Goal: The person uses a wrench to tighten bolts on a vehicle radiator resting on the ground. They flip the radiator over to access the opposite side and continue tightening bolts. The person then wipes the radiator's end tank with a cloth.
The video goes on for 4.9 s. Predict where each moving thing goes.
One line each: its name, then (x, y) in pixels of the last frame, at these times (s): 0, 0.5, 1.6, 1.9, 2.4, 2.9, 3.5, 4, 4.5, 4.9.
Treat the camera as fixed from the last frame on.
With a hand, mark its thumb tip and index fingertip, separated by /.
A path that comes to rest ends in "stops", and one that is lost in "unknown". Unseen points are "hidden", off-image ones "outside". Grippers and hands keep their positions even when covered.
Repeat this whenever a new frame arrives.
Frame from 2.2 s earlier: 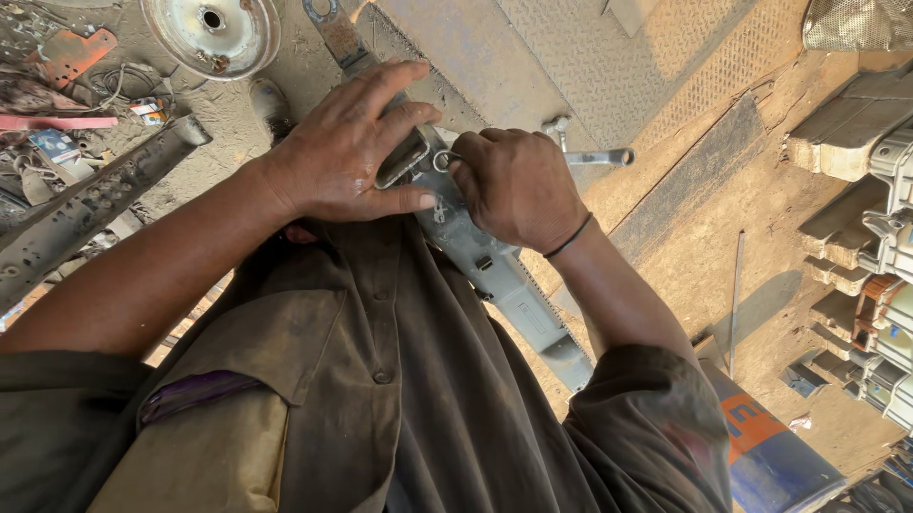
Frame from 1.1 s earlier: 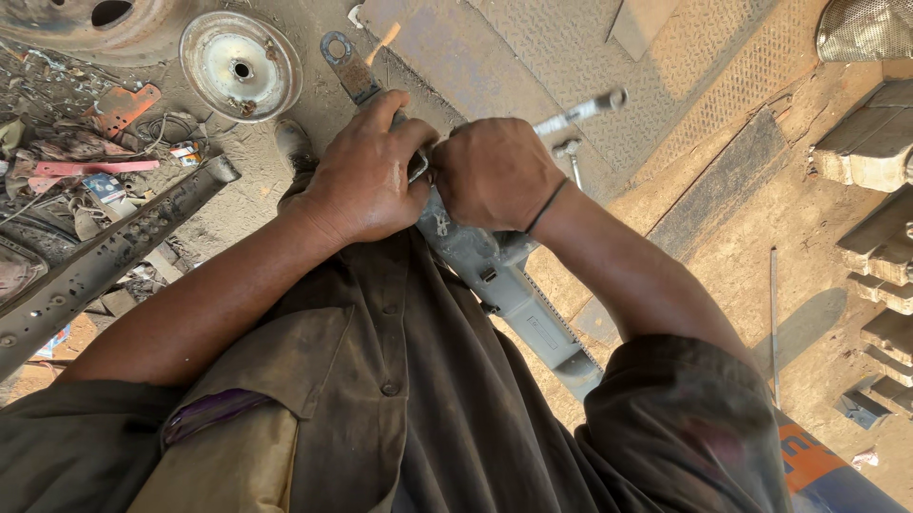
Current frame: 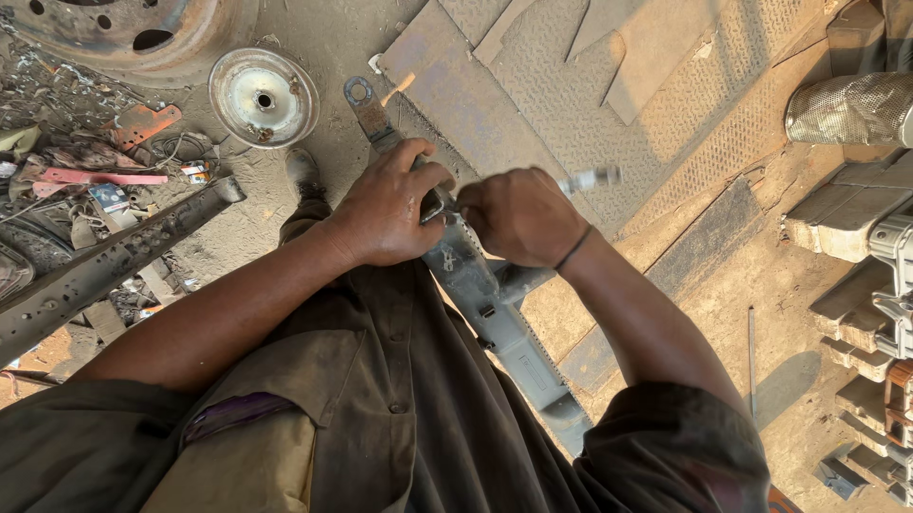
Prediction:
silver ring wrench: (536, 195) (535, 228) (535, 238) (527, 152) (521, 142) (544, 207) (492, 242) (489, 245) stops
vehicle radiator with dark metal frame: (459, 271) (459, 267) (461, 272) (457, 273) (454, 276) (456, 270) (427, 229) stops
left hand: (439, 224)/(441, 180) (442, 222)/(444, 179) (445, 225)/(447, 181) (441, 223)/(444, 180) (436, 222)/(439, 180) (426, 248)/(445, 183) (401, 256)/(451, 181) (394, 254)/(450, 183) (393, 249)/(445, 182) (383, 240)/(433, 149)
right hand: (471, 218)/(468, 223) (468, 227)/(460, 228) (477, 234)/(463, 228) (478, 215)/(464, 206) (477, 209)/(461, 204) (481, 240)/(489, 221) (449, 242)/(456, 221) (446, 245)/(450, 218) (432, 238)/(447, 225) (431, 233)/(447, 229)

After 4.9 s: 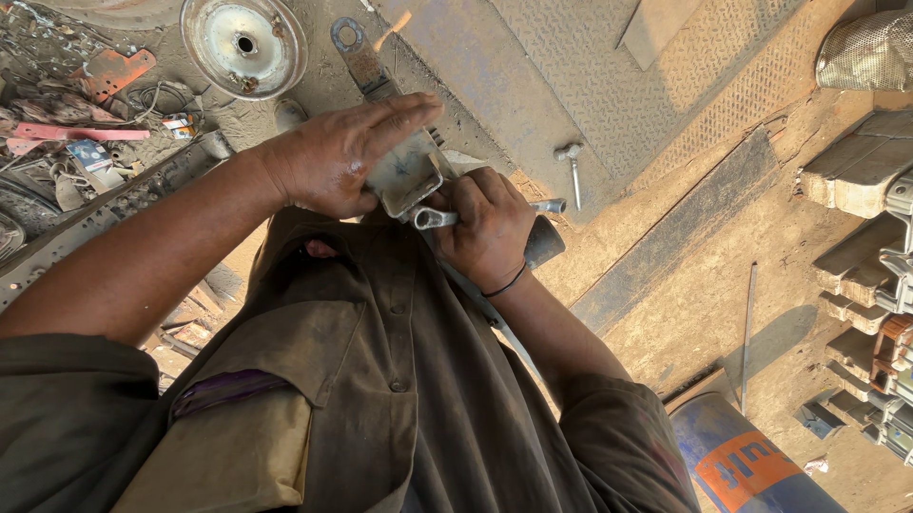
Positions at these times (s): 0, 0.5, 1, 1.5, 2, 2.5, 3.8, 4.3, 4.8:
silver ring wrench: (489, 212) (484, 212) (486, 218) (582, 206) (536, 106) (545, 152) (544, 102) (561, 151) (555, 213)
vehicle radiator with dark metal frame: (422, 192) (413, 192) (418, 198) (451, 235) (454, 233) (463, 230) stops
left hand: (382, 202)/(435, 103) (367, 186)/(401, 97) (379, 193)/(407, 103) (369, 184)/(407, 107) (374, 177)/(411, 98) (376, 173)/(422, 95) (389, 169)/(433, 95) stops
right hand: (432, 196)/(450, 193) (426, 200)/(438, 185) (435, 200)/(444, 191) (478, 216)/(514, 176) (462, 183)/(471, 181) (472, 189)/(484, 196) (477, 189)/(488, 175) (476, 188)/(494, 183) (482, 187)/(496, 198)

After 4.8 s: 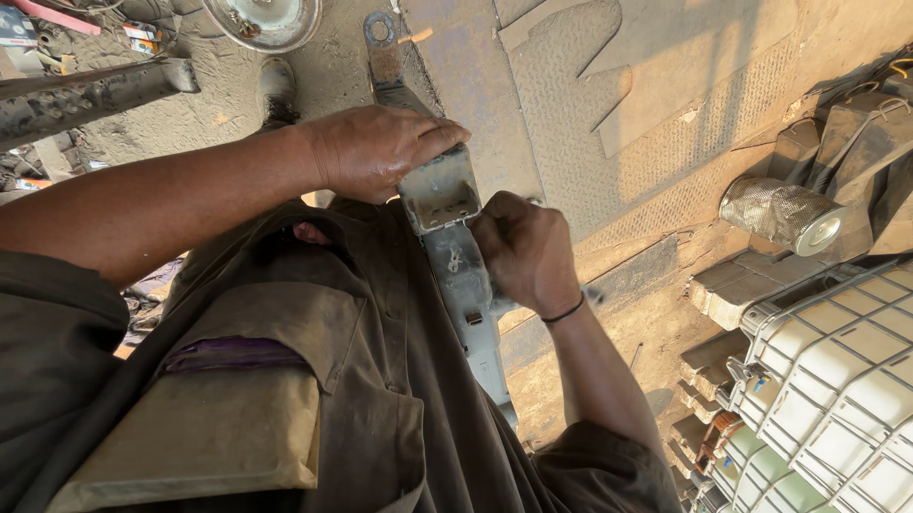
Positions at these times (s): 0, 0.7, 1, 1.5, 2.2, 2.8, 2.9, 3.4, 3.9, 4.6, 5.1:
silver ring wrench: (536, 259) (529, 259) (563, 225) (540, 253) (537, 213) (535, 213) (534, 204) (531, 198) (531, 213) (531, 221) (535, 253)
vehicle radiator with dark metal frame: (451, 245) (449, 251) (453, 254) (451, 252) (453, 242) (452, 234) (450, 234) (445, 211) (449, 213) (448, 228) (449, 216)
left hand: (393, 168)/(463, 124) (397, 168)/(463, 127) (399, 169)/(467, 130) (402, 166)/(467, 128) (432, 218)/(445, 180) (435, 206)/(443, 174) (437, 208)/(445, 177) (437, 206)/(448, 165) (439, 201)/(448, 166) (437, 209)/(447, 174) (458, 248)/(469, 176)
right hand: (480, 217)/(488, 230) (467, 216)/(483, 225) (482, 223)/(495, 224) (474, 222)/(489, 227) (463, 215)/(478, 215) (473, 207)/(484, 204) (470, 203)/(481, 200) (474, 194)/(488, 196) (474, 193)/(488, 204) (473, 206)/(483, 213) (493, 251)/(528, 233)

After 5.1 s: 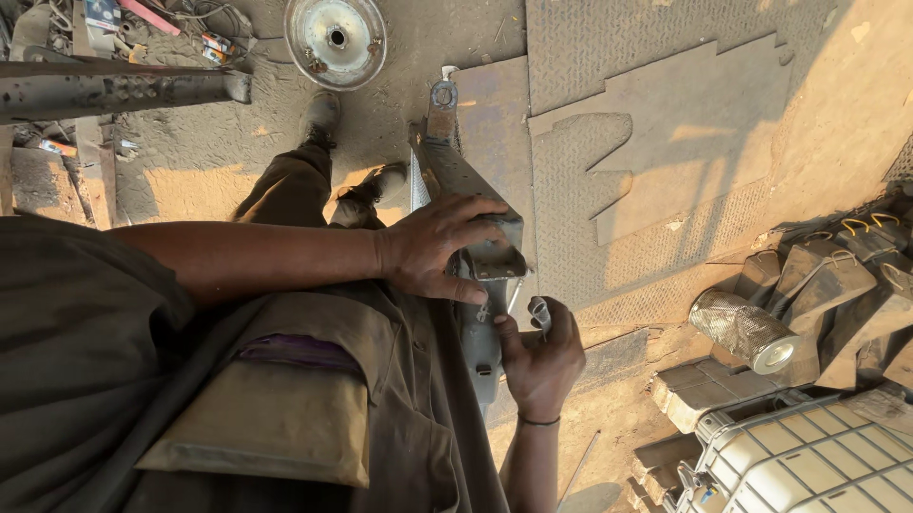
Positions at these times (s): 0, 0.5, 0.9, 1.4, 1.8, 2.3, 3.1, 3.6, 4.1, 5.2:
silver ring wrench: (542, 321) (535, 362) (507, 366) (513, 491) outside outside outside outside outside (436, 410)
vehicle radiator with dark metal frame: (474, 271) (453, 270) (429, 278) (447, 360) (434, 388) (366, 383) (396, 385) (404, 372) (397, 366) (419, 258)
left hand: (478, 301)/(500, 240) (448, 121)/(432, 130) (450, 177)/(446, 205) (462, 300)/(431, 316) (451, 381)/(414, 370) (474, 273)/(437, 266) (487, 294)/(457, 286) (522, 266)/(494, 248) (497, 260)/(476, 253) (449, 114)/(429, 114)
right hand: (505, 310)/(538, 301) (529, 346)/(522, 362) (500, 346)/(497, 347) (501, 476)/(498, 463) outside outside outside outside outside (427, 397)/(425, 403)

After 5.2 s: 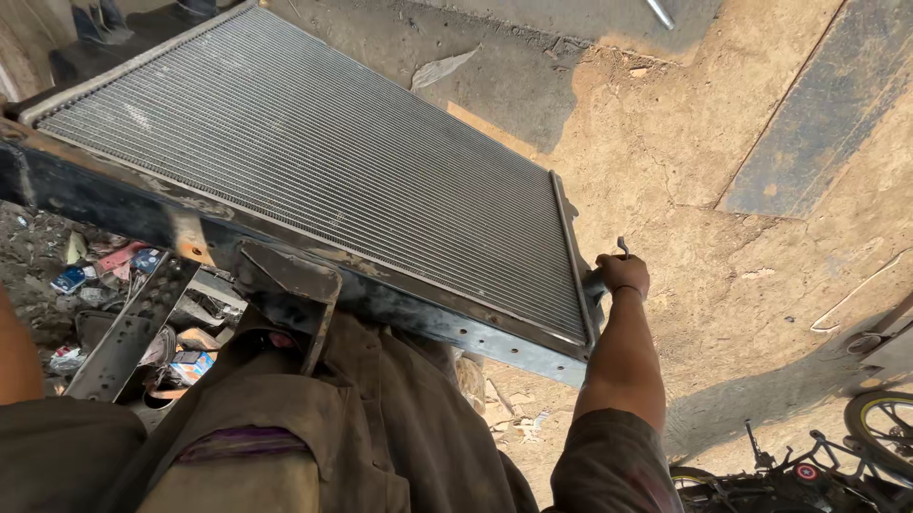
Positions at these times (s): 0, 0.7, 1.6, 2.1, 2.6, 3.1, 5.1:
silver ring wrench: (625, 256) (619, 225) (262, 178) (103, 129) (144, 116) (158, 107) (173, 144)
vehicle radiator with dark metal frame: (328, 192) (346, 180) (192, 176) (154, 180) (199, 176) (205, 161) (190, 113)
left hand: (39, 75)/(69, 100) (88, 70)/(102, 97) outside/(68, 78) (34, 106)/(75, 81) (118, 129)/(106, 90) (139, 118)/(130, 83) unknown
right hand: (594, 256)/(604, 260) (595, 239)/(610, 236) (233, 214)/(229, 141) (101, 181)/(111, 133) (146, 174)/(154, 126) (164, 166)/(146, 65) (170, 187)/(200, 90)

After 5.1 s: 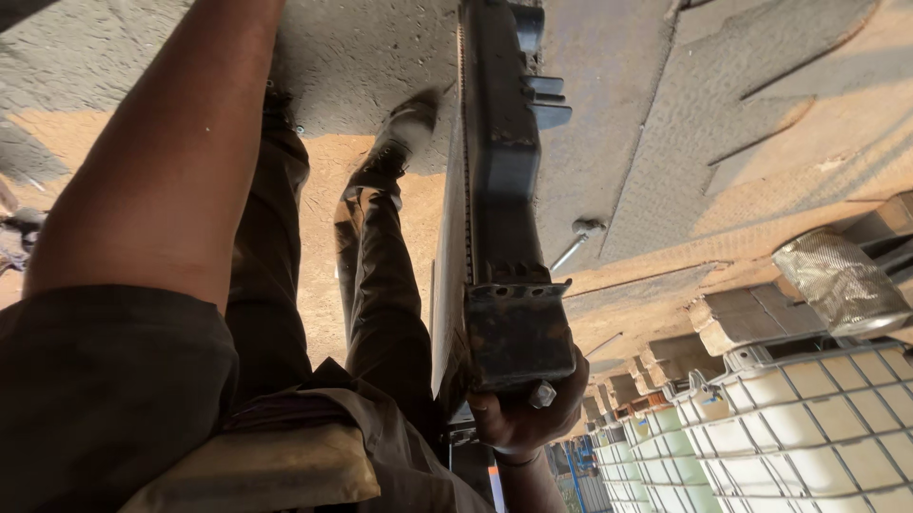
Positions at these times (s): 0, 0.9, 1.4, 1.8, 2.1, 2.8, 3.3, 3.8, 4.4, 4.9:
silver ring wrench: (542, 398) (544, 388) (541, 366) (544, 362) (542, 360) (541, 354) (545, 353) (615, 362) (576, 264) (573, 258)
vehicle radiator with dark metal frame: (496, 256) (497, 242) (503, 313) (505, 324) (503, 325) (503, 324) (506, 323) (498, 339) (497, 329) (494, 327)
small metal bolt: hidden hidden (469, 326) (480, 276) (485, 262) (488, 256) (494, 257) (495, 238) hidden hidden
right hand: (481, 393)/(566, 339) (483, 385)/(563, 331) (464, 370)/(556, 310) (465, 358)/(558, 304) (462, 353)/(556, 304) (465, 348)/(561, 302) (468, 349)/(564, 299) (567, 330)/(600, 315) (507, 228)/(530, 236) (505, 219)/(530, 225)

